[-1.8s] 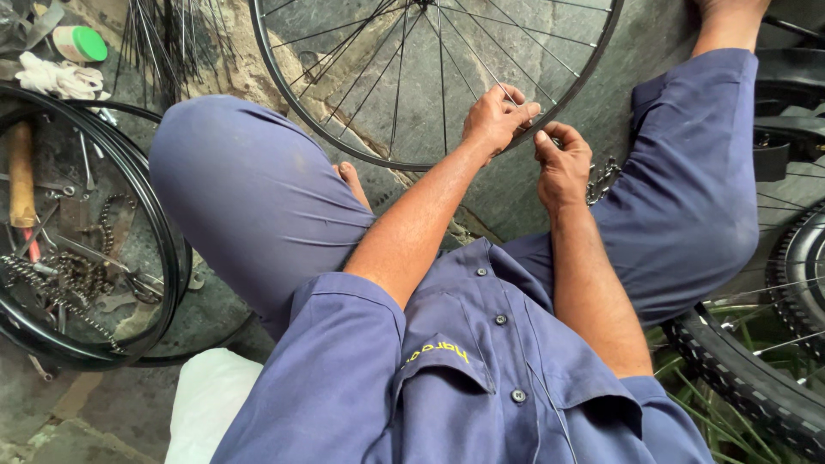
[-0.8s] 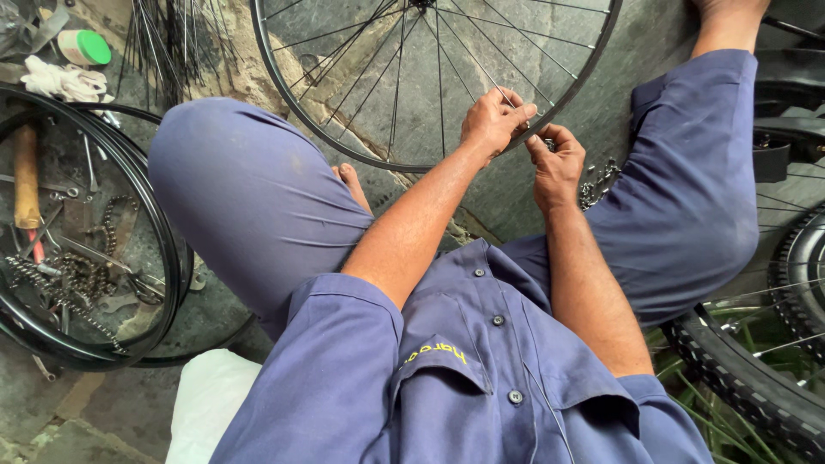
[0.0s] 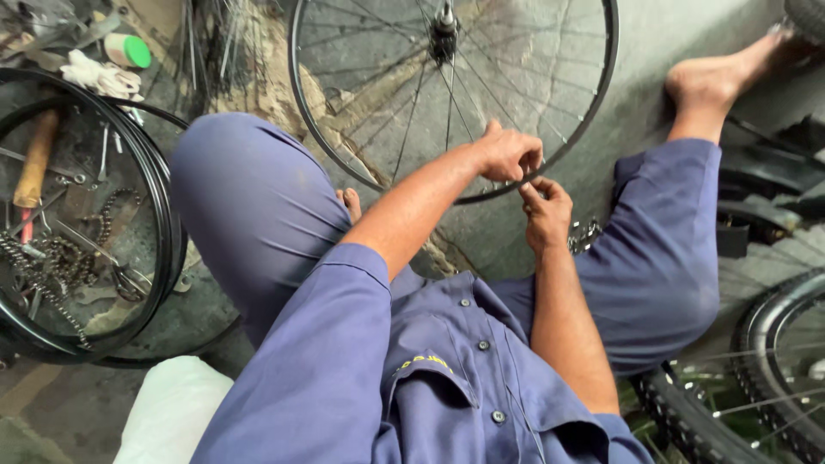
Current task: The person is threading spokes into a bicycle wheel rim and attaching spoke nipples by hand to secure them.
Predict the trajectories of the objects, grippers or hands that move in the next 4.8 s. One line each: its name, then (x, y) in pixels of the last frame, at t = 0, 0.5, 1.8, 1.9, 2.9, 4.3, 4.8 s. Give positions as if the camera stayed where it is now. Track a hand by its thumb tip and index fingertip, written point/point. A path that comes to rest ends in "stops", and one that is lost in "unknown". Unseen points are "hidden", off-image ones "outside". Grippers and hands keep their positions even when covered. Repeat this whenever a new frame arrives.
black spoked bicycle wheel: (445, 45) (442, 52) (443, 60) (442, 57) (447, 57) (446, 72) (441, 72)
handful of silver spoke nipples: (541, 193) (538, 198) (534, 214) (532, 213) (533, 207) (545, 193) (543, 191)
left hand: (525, 184)/(529, 167) (518, 180)/(528, 167) (506, 175)/(514, 177) (504, 177)/(511, 179) (521, 174)/(508, 177) (524, 163)/(518, 157) (523, 161)/(517, 156)

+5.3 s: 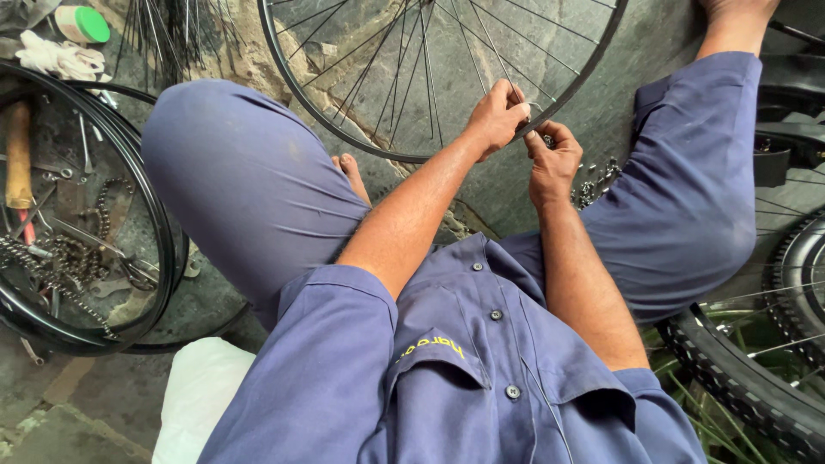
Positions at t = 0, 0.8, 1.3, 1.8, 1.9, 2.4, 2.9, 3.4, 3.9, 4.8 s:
black spoked bicycle wheel: (431, 6) outside outside outside outside outside outside outside outside outside
handful of silver spoke nipples: (547, 139) hidden hidden hidden hidden hidden hidden hidden hidden (555, 124)
left hand: (525, 106)/(519, 99) (528, 110)/(514, 94) (530, 109)/(516, 92) (528, 107)/(515, 89) (528, 107)/(514, 91) (528, 106)/(512, 92) (482, 63)/(463, 45) (445, 29)/(438, 18) (453, 66)/(452, 63) (491, 109)/(476, 105)
right hand: (526, 129)/(532, 122) (523, 134)/(530, 124) (526, 131)/(533, 121) (527, 130)/(534, 121) (526, 130)/(534, 120) (525, 131)/(530, 119) (521, 125)/(524, 123) (536, 116)/(543, 112) (537, 111)/(543, 109) (555, 103)/(553, 102)

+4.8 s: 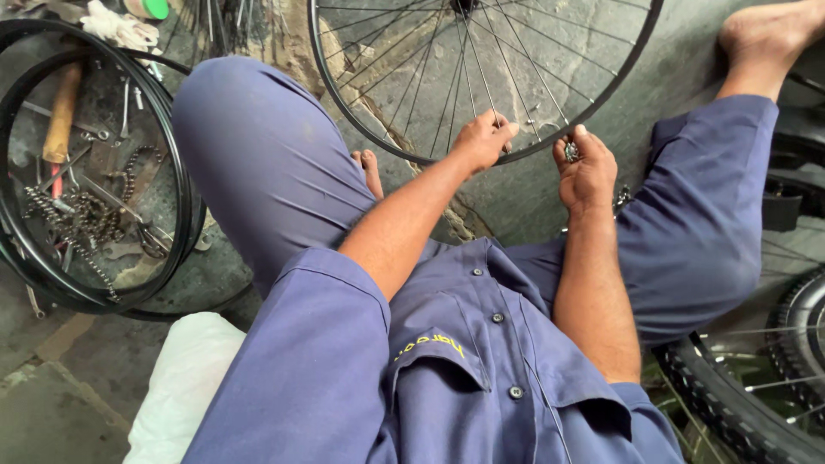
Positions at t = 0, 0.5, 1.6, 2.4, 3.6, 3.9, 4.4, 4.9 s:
black spoked bicycle wheel: (469, 8) (463, 5) (463, 8) (461, 10) outside stops
handful of silver spoke nipples: (571, 151) (563, 164) (561, 158) (566, 140) (569, 145) (571, 144) (561, 157) (558, 162)
left hand: (511, 129)/(497, 123) (549, 101)/(535, 112) (556, 94)/(547, 107) (553, 95)/(543, 108) (543, 119)/(540, 118) (549, 127)/(545, 122) (546, 115)/(546, 121) (547, 117)/(546, 119)
right hand: (574, 130)/(572, 129) (562, 135)/(561, 132) (558, 133)/(560, 127) (547, 128)/(552, 125) (548, 132)/(557, 128) (549, 132)/(557, 127) (562, 138)/(563, 127) (556, 136)/(561, 132)

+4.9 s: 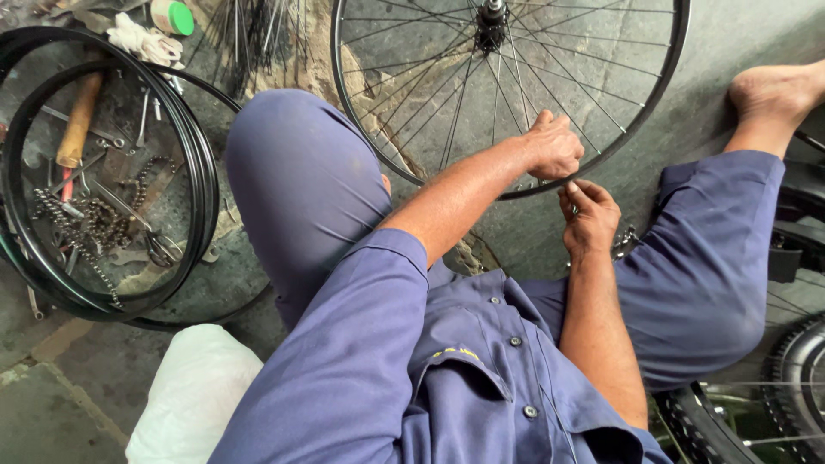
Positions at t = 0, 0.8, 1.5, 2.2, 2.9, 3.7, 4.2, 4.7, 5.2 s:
black spoked bicycle wheel: (494, 35) (494, 34) (496, 39) (487, 50) (485, 55) (487, 53) (485, 53) (491, 30) (492, 35)
handful of silver spoke nipples: (572, 208) (572, 209) (573, 204) (581, 190) (581, 187) (579, 188) (580, 187) (577, 186) (572, 190)
left hand: (566, 166)/(563, 166) (573, 159)/(568, 163) (543, 145)/(528, 128) (562, 159)/(556, 157) (564, 158)/(559, 155) (566, 157)/(561, 153) (564, 157)/(559, 154) (563, 158)/(554, 144) (559, 162)/(549, 148)
right hand: (572, 183)/(577, 180) (578, 178)/(574, 178) (569, 185)/(574, 179) (564, 180)/(568, 174) (562, 175)/(570, 171) (563, 177)/(570, 172) (562, 176)/(569, 171) (561, 174)/(569, 173) (553, 181)/(562, 177)

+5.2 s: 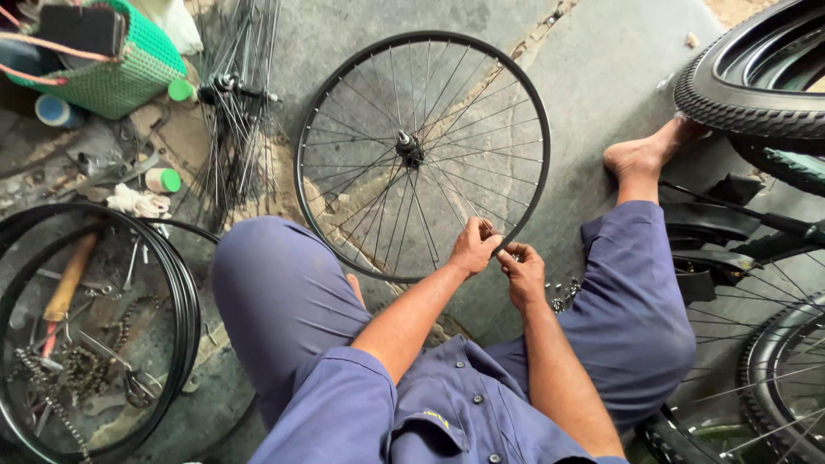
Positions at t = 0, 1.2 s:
left hand: (498, 236)/(487, 226) (500, 239)/(504, 227)

